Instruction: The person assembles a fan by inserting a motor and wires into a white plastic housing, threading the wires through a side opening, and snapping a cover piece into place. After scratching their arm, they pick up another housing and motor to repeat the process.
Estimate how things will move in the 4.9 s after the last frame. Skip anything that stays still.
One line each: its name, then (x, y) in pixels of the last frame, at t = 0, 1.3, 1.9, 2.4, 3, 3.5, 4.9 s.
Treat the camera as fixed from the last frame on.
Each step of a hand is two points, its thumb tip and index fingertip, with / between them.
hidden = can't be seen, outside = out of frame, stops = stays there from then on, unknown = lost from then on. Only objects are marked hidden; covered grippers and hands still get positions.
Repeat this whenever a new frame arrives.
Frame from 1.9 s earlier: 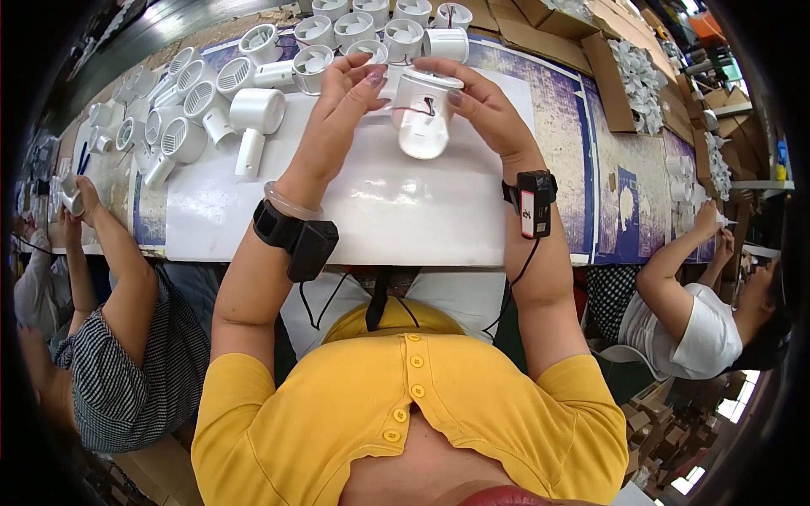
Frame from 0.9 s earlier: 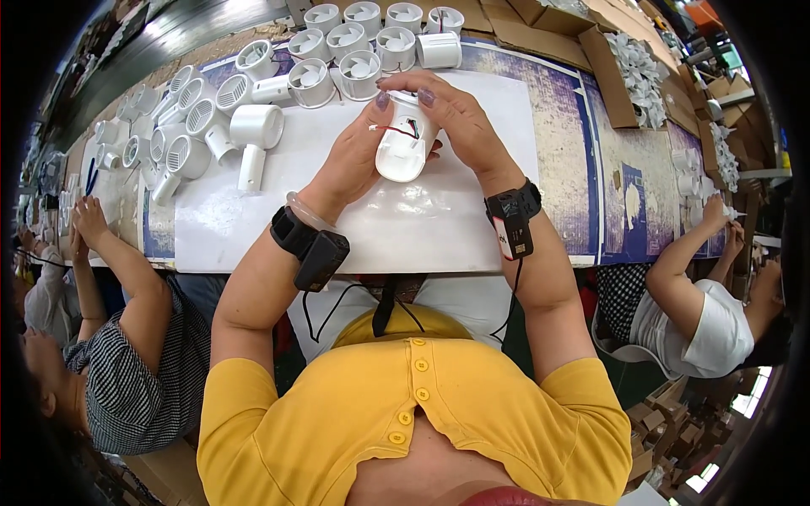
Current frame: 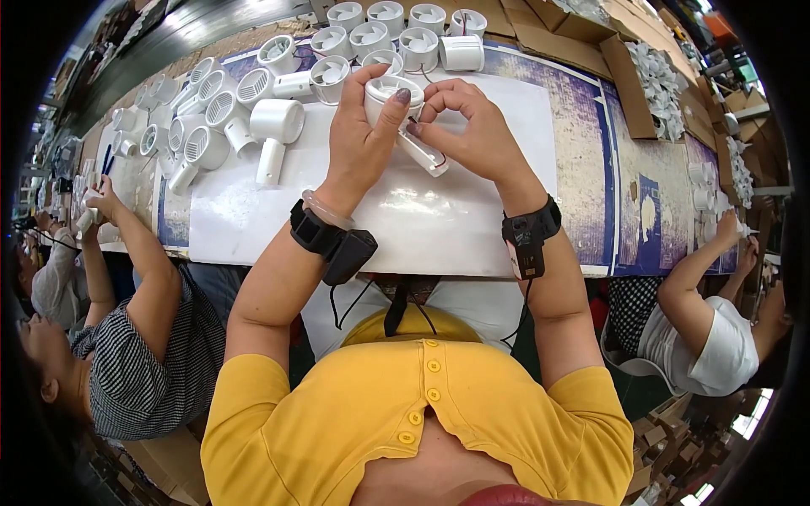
white handheld fan with motor and wires: (397, 111) (398, 117) (395, 115) (405, 129) (424, 126) (433, 142) (427, 129)
left hand: (404, 96)/(386, 71) (377, 79)/(387, 73) (369, 75)/(389, 74) (386, 81)/(400, 78) (408, 105)/(418, 95) (436, 170)/(433, 101) (424, 145)/(434, 94)
right hand: (419, 128)/(427, 124) (447, 129)/(430, 111) (449, 127)/(435, 119) (436, 143)/(415, 131) (444, 106)/(433, 96) (451, 106)/(444, 95) (448, 114)/(446, 111)

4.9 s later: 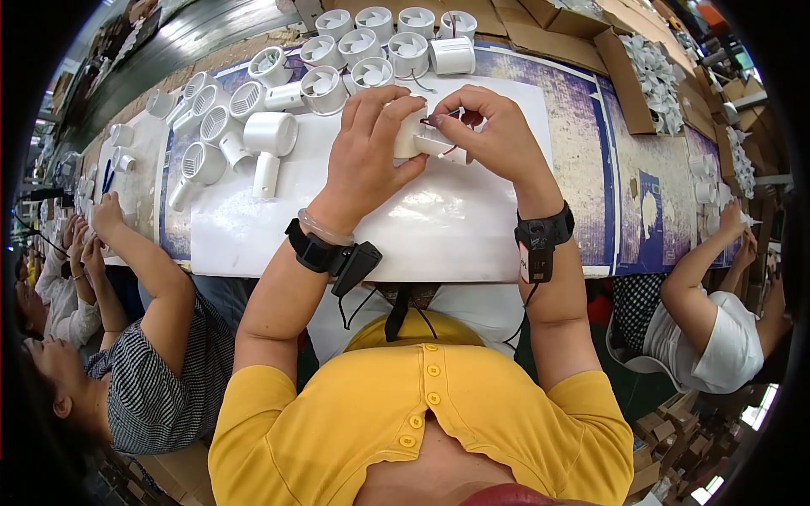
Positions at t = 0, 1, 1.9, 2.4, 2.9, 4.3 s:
white handheld fan with motor and wires: (419, 137) (424, 152) (420, 148) (420, 153) (419, 148) (424, 151)
left hand: (418, 153)/(424, 101) (426, 175)/(431, 125) (426, 174)/(424, 122) (430, 185)/(426, 116) (431, 180)/(425, 106) (451, 175)/(415, 96)
right hand: (440, 120)/(438, 117) (442, 113)/(436, 109) (435, 119)/(430, 119) (432, 116)/(430, 111) (454, 91)/(425, 91) (424, 107)/(403, 104)

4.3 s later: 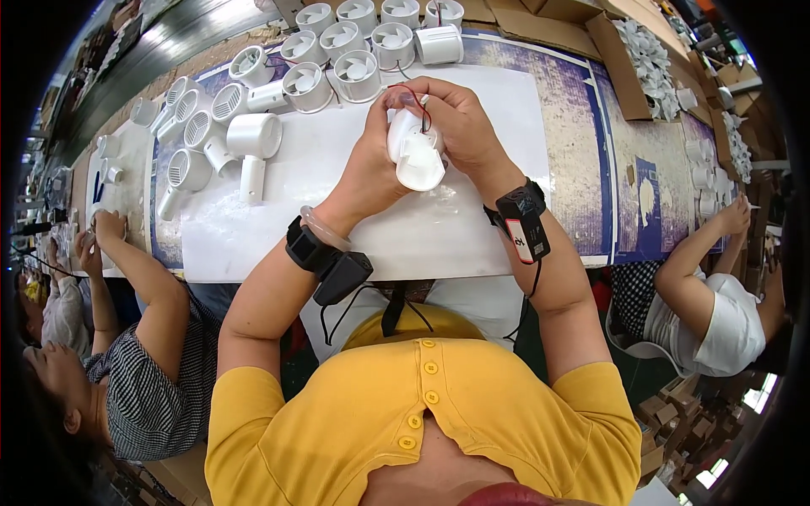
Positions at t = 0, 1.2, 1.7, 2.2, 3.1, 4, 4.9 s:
white handheld fan with motor and wires: (413, 145) (405, 131) (408, 138) (409, 137) (405, 134) (380, 134) (418, 122)
left hand: (441, 169)/(401, 88) (438, 150)/(401, 91) (432, 160)/(402, 104) (434, 159)/(400, 101) (435, 161)/(408, 107) (423, 145)/(366, 92) (380, 100)/(398, 81)
right hand: (410, 100)/(388, 97) (414, 100)/(399, 92) (411, 91)/(399, 84) (414, 108)/(407, 100) (416, 102)/(399, 94) (414, 94)/(385, 83) (443, 78)/(421, 75)

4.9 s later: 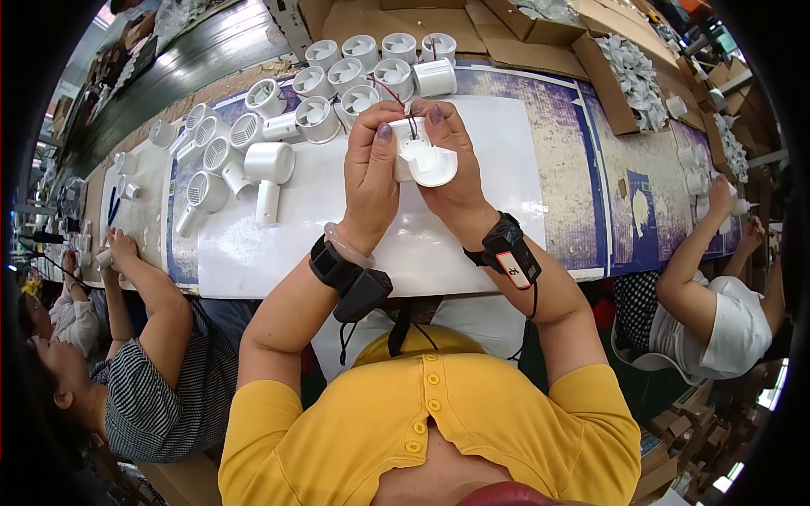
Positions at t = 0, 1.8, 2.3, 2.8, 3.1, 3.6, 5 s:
white handheld fan with motor and wires: (416, 151) (415, 134) (408, 145) (399, 146) (402, 136) (301, 149) (162, 244)
white fan housing with grille and handle: (270, 166) (270, 166) (270, 166) (270, 166) (270, 166) (270, 166) (324, 152)
left hand: (382, 131)/(398, 114) (435, 153)/(385, 92) (376, 142)/(392, 123) (387, 133)/(391, 120) (406, 116)/(394, 109) (322, 133)/(317, 111) (337, 157)/(320, 124)
right hand: (437, 110)/(417, 107) (455, 114)/(421, 99) (474, 102)/(419, 106) (449, 111)/(406, 113) (441, 96)/(411, 105) (489, 83)/(439, 82) (386, 134)/(362, 108)

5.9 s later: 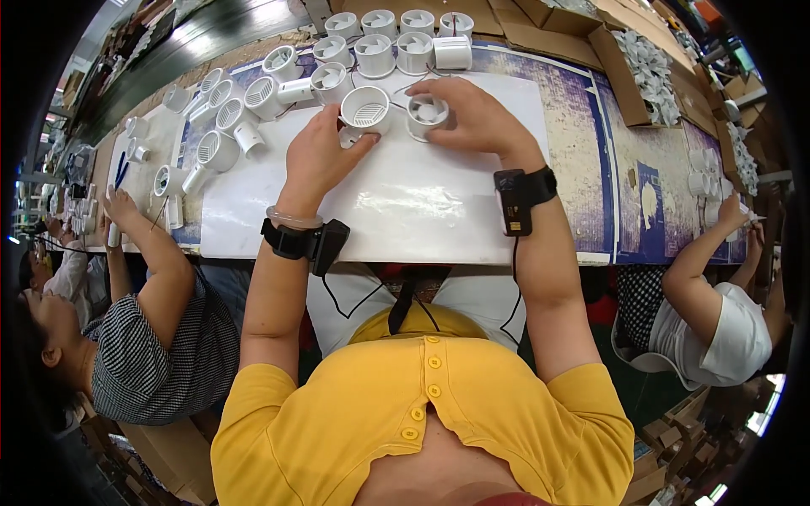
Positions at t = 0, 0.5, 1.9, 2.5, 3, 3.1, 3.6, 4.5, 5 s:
white fan housing with grille and handle: (364, 111) (350, 72) (363, 75) (362, 76) (375, 75) (377, 73) (389, 83) (389, 79) (397, 84)
white cylindrical fan motor with wires: (428, 115) (461, 87) (431, 73) (439, 79) (425, 82) (418, 86) (429, 115) (410, 130) (410, 130)
left hand: (379, 139)/(345, 117) (377, 100)/(347, 72) (369, 111)/(346, 69) (365, 107)/(338, 66) (367, 106)/(352, 65) (366, 102)/(353, 63) (380, 108)/(364, 73) (384, 103)/(369, 71) (385, 110)/(378, 73)
right hand: (425, 133)/(422, 83) (444, 110)/(455, 72) (421, 104)/(450, 64) (438, 106)/(454, 61) (418, 112)/(434, 61) (412, 116)/(430, 62) (424, 138)/(429, 90) (408, 99)/(407, 89) (410, 102)/(406, 91)

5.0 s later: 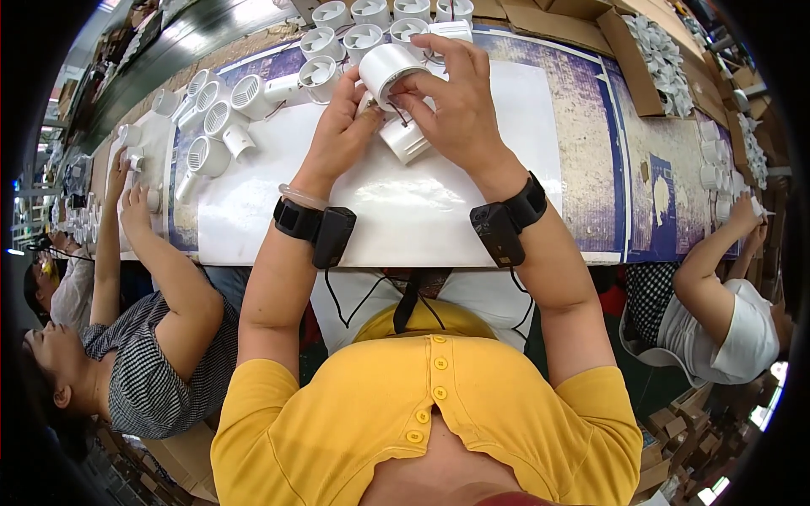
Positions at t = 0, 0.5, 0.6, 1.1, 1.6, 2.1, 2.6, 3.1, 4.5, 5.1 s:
white fan housing with grille and handle: (391, 76) (397, 79) (397, 80) (400, 82) (391, 79) (392, 76) (390, 73) (373, 65) (413, 97) (410, 101)
white cylindrical fan motor with wires: (406, 138) (406, 138) (406, 138) (406, 138) (406, 138) (406, 138) (406, 138) (390, 111) (401, 72) (386, 81)
left hand: (380, 104)/(371, 64) (386, 108)/(379, 68) (386, 107)/(378, 68) (388, 108)/(386, 67) (376, 101)/(374, 64) (376, 101)/(377, 73) (377, 98)/(373, 68) (367, 93)/(364, 64) (396, 115)/(388, 91) (394, 117)/(390, 112)
right hand: (406, 96)/(401, 84) (397, 104)/(397, 95) (397, 104)/(399, 94) (403, 102)/(404, 94) (401, 110)/(392, 98) (405, 106)/(397, 93) (404, 102)/(397, 88) (409, 87)/(413, 57) (417, 90)/(404, 53) (411, 94)/(396, 60)

